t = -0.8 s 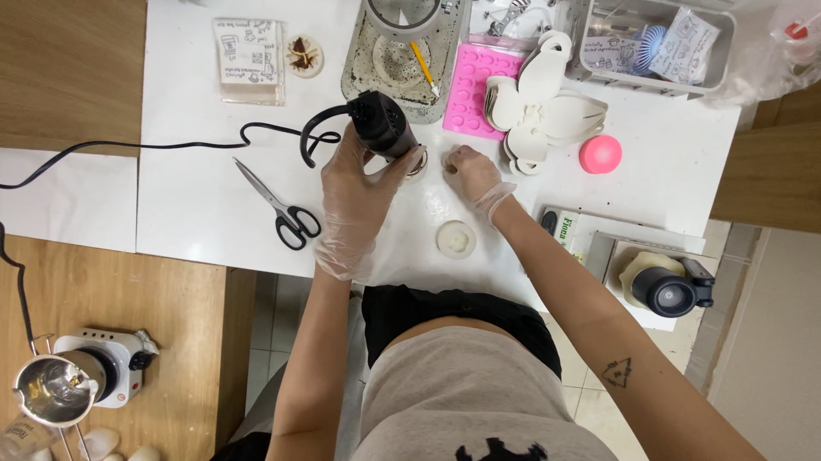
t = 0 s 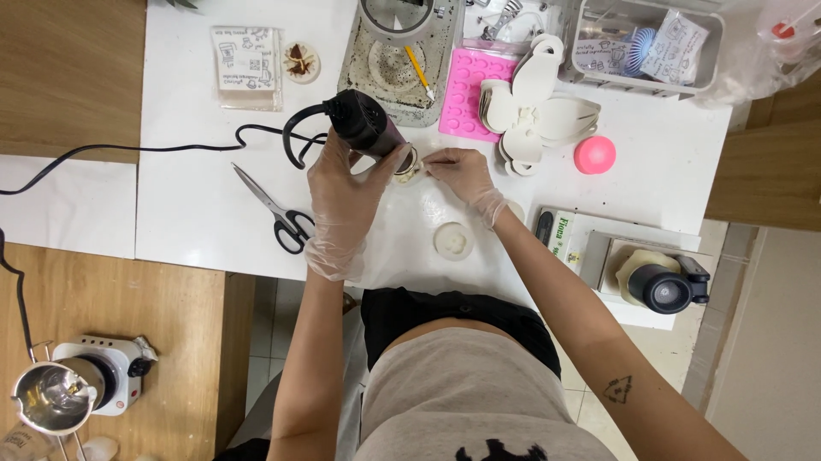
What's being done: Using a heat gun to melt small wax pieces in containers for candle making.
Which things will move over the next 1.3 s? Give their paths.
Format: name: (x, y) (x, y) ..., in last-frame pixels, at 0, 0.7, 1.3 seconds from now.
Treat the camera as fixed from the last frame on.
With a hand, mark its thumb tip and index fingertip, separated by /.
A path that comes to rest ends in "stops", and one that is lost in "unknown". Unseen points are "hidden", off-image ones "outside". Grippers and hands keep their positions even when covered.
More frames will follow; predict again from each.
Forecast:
right hand: (429, 169)/(426, 160) (478, 148)/(476, 137) (512, 124)/(520, 108)

